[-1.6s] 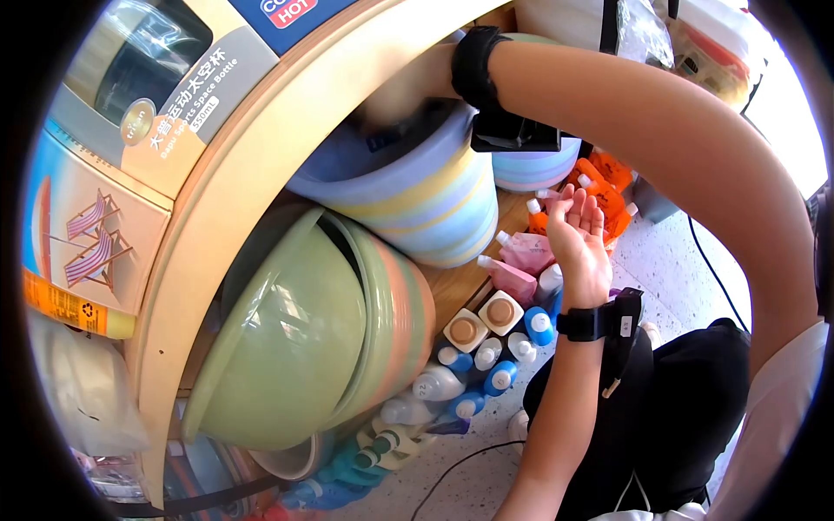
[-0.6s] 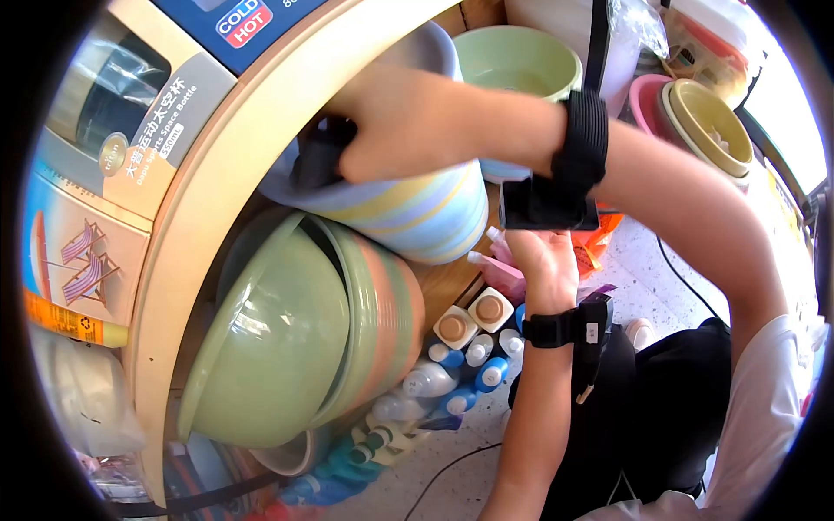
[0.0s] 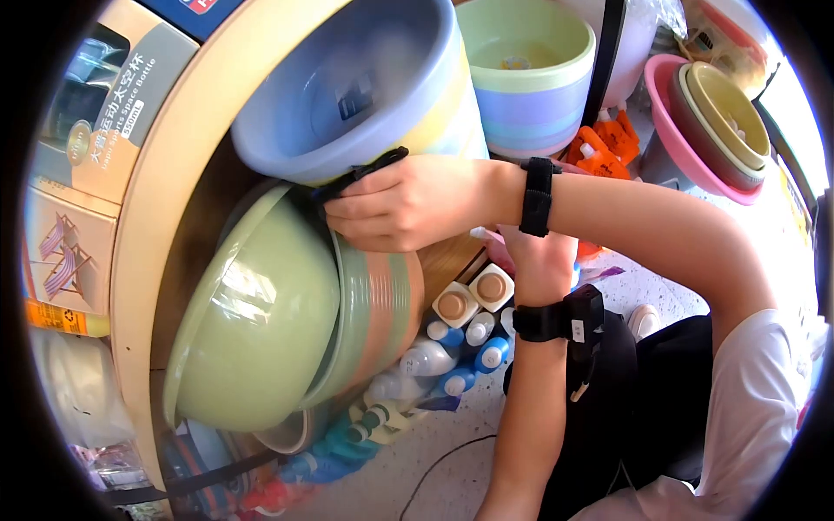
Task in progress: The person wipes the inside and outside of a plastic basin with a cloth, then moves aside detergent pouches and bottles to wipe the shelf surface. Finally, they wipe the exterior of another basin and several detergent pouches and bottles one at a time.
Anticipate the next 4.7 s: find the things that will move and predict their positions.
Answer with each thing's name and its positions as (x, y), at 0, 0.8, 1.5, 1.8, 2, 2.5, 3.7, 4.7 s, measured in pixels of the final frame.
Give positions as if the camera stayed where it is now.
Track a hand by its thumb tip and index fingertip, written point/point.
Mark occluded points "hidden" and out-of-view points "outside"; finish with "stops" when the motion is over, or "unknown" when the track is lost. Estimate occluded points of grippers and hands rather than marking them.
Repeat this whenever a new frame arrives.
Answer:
dark gray cloth: (354, 176) (547, 281) (528, 309) (527, 310) (499, 209) (450, 187) (494, 113) (502, 151)
blue basin with yellow stripes: (362, 98) (371, 114) (371, 114) (371, 114) (371, 114) (364, 120) (371, 126) (367, 136)
left hand: (538, 189)/(542, 168) (454, 208)/(453, 202) (448, 195)/(455, 198) (441, 204)/(448, 202) (433, 216)/(434, 214) (414, 238)/(414, 231) (429, 224)/(428, 218) (533, 250)/(514, 227)
right hand: (375, 224)/(357, 222) (571, 271)/(572, 262) (542, 309)/(550, 294) (546, 305)/(553, 292) (514, 209)/(491, 198) (470, 212)/(450, 215) (501, 130)/(492, 91) (511, 153)/(498, 132)

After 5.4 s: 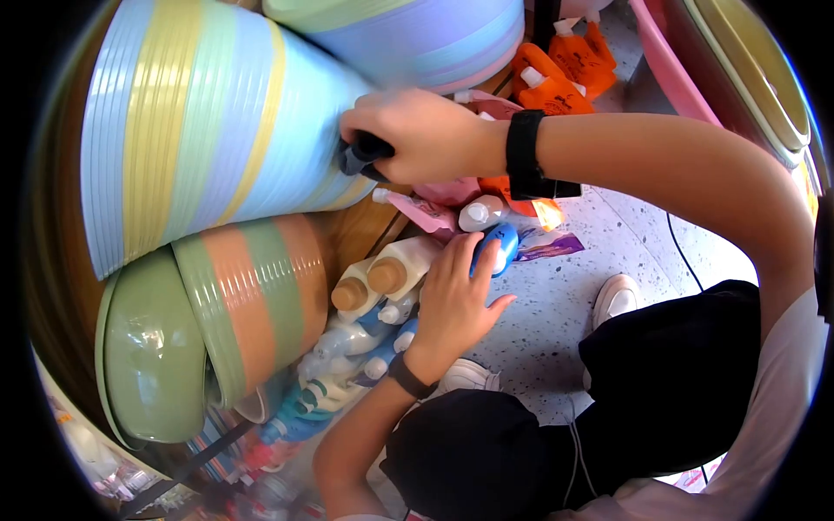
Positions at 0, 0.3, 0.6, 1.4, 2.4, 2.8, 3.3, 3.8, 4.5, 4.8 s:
dark gray cloth: (361, 154) (369, 181) (358, 179) (353, 190) (347, 156) (345, 158) (343, 124) (355, 103) (355, 113) (350, 112)
purple and white detergent pouch: (551, 244) (551, 244) (568, 256) (567, 342) stops
orange spouted pouch: (537, 210) (537, 210) (537, 210) (537, 210) (560, 234) (583, 300) stops
left hand: (510, 293)/(499, 239) (541, 279)/(543, 242) (549, 285)/(552, 283) (559, 362)/(557, 350) (553, 225)/(553, 223) (599, 306)/(593, 309) (522, 217)/(523, 203) (449, 170)/(474, 135) (465, 161)/(467, 154) (464, 161)/(462, 156)
right hand: (377, 155)/(356, 137) (397, 179)/(371, 164) (382, 177)/(364, 164) (383, 186)/(356, 173) (371, 155)/(341, 139) (370, 155)/(344, 141) (374, 120)/(342, 107) (377, 100)/(358, 87) (373, 108)/(345, 89) (369, 107)/(358, 96)

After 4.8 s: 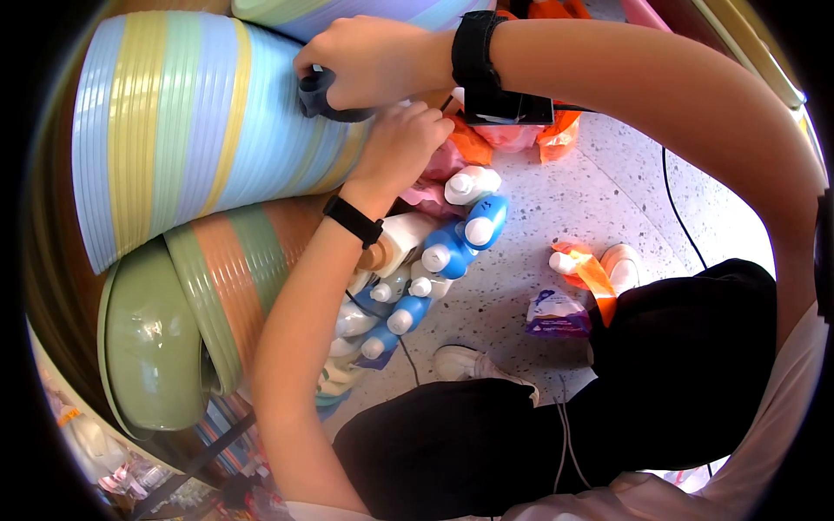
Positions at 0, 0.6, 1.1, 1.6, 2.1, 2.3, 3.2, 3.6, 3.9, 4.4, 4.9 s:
blue bottle with white cap: (485, 221) (485, 221) (485, 221) (496, 210) (501, 211) (524, 209) hidden hidden hidden (605, 141) (605, 141)
white bottle with white cap: (470, 185) (470, 185) (470, 185) (470, 185) (470, 185) (470, 185) (470, 185) (470, 185) (470, 185) (479, 182) (488, 179)
left hand: (440, 132)/(439, 128) (443, 140)/(443, 111) (427, 208)/(438, 171) (499, 241)/(481, 210) (498, 225)/(486, 202) (520, 227)/(511, 204) (625, 158)/(631, 156) (620, 132)/(625, 124) (619, 123)/(619, 115) (565, 168)/(562, 144) (472, 193)/(470, 173)
right hand: (333, 87)/(325, 77) (336, 91)/(326, 81) (333, 92)/(322, 82) (338, 92)/(319, 83) (328, 100)/(312, 86) (325, 100)/(313, 86) (336, 105)/(325, 91) stops

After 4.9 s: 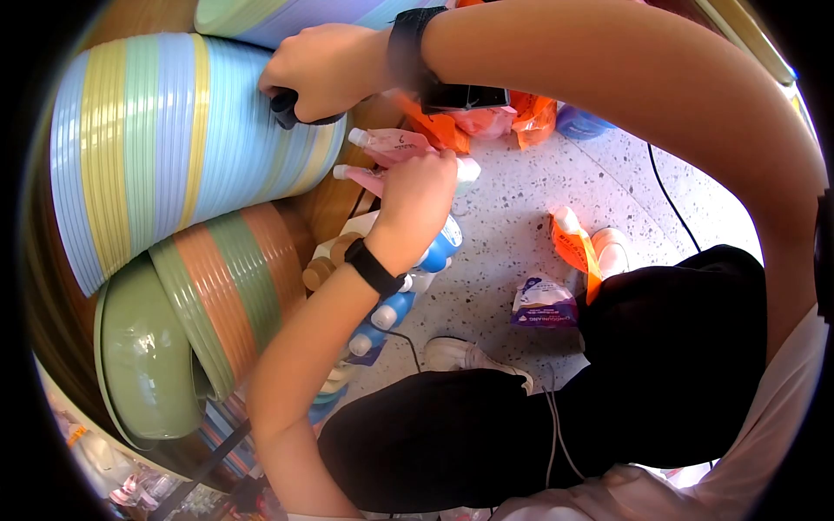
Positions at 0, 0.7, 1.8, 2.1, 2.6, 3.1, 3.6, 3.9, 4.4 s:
white bottle with white cap: (463, 169) (472, 175) hidden hidden hidden (597, 151) stops
pink spouted pouch: (395, 145) (395, 145) (395, 145) (395, 145) (395, 145) (395, 145) (395, 145) (395, 145) (417, 153)
pink spouted pouch: (366, 180) (366, 180) (366, 180) (366, 180) (366, 180) (366, 180) (366, 180) (366, 180) (412, 197)
left hand: (446, 185)/(442, 165) (476, 197)/(463, 183) (614, 143)/(620, 135) (617, 138)/(623, 130) (612, 146)/(617, 138) (521, 187)/(512, 161) (416, 153)/(409, 138) (387, 163)/(385, 128) (388, 188)/(388, 164)
right hand: (297, 104)/(287, 95) (300, 104)/(289, 94) (306, 104)/(292, 96) (298, 109)/(291, 96) (308, 103)/(293, 95) (314, 105)/(294, 98) stops

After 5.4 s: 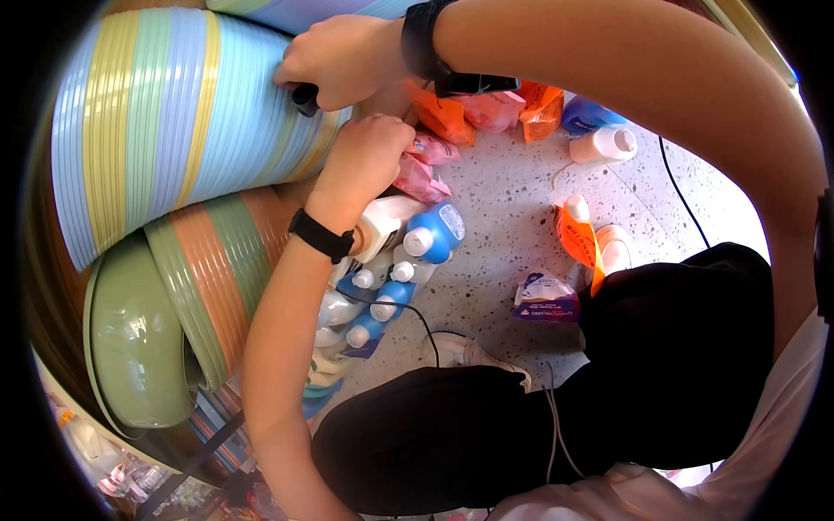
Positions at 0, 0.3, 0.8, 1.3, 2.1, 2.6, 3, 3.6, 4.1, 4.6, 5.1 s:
dark gray cloth: (305, 98) (304, 97) (304, 98) (305, 97) (303, 103) (306, 104) (309, 104) (308, 103) (305, 172) (255, 169) (257, 163)
blue basin with yellow stripes: (185, 115) (187, 112) (187, 113) (188, 113) (191, 115) (190, 113) (191, 111) (186, 118) (171, 142) (174, 155) (180, 154)
pink spouted pouch: (429, 148) (435, 152) (447, 150) (500, 161) (492, 209) (476, 250) (461, 282) (434, 297) stops
pink spouted pouch: (420, 178) (424, 182) (438, 174) (490, 194) (523, 229) (506, 265) (491, 291) (474, 317) (460, 321) (440, 325) (443, 325)
left hand: (394, 141)/(397, 144) (395, 152)/(403, 151) (409, 147)/(415, 146) (456, 165)/(474, 157) (493, 268)/(492, 266) (485, 308)/(484, 299) (472, 338)/(470, 330) (465, 361)/(462, 354) (474, 354)/(472, 349) (473, 358)/(473, 353) (476, 359)/(483, 351)
right hand: (317, 90)/(304, 84) (327, 87)/(308, 81) (328, 87)/(312, 82) (320, 90)/(305, 83) (319, 99)/(308, 88) (324, 93)/(309, 87) (323, 97)/(308, 88) (316, 98)/(302, 88) (327, 165)/(309, 168) (292, 189)/(281, 192) (289, 192)/(279, 192)

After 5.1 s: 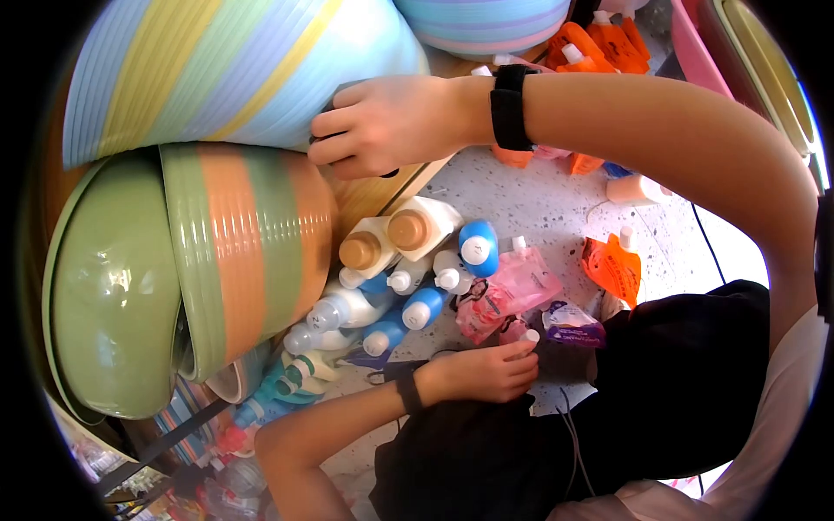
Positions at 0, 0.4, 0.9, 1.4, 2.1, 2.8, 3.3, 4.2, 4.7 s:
dark gray cloth: (336, 115) (340, 103) (338, 103) (338, 106) (385, 173) stops
blue basin with yellow stripes: (245, 72) (252, 65) (254, 64) (256, 61) (263, 63) (253, 69) (261, 68) (271, 63) (272, 62)
pink spouted pouch: (508, 289) (508, 289) (520, 270) (520, 267) (488, 306) (450, 334) (462, 323) (441, 338) (463, 333)
left hand: (513, 378)/(521, 370) (519, 338)/(535, 324) (554, 286)/(556, 282) (543, 295)/(547, 293) (468, 362)/(480, 357) (438, 387)/(438, 377) (444, 353)/(449, 342) (408, 361)/(399, 366) (435, 357)/(431, 354)

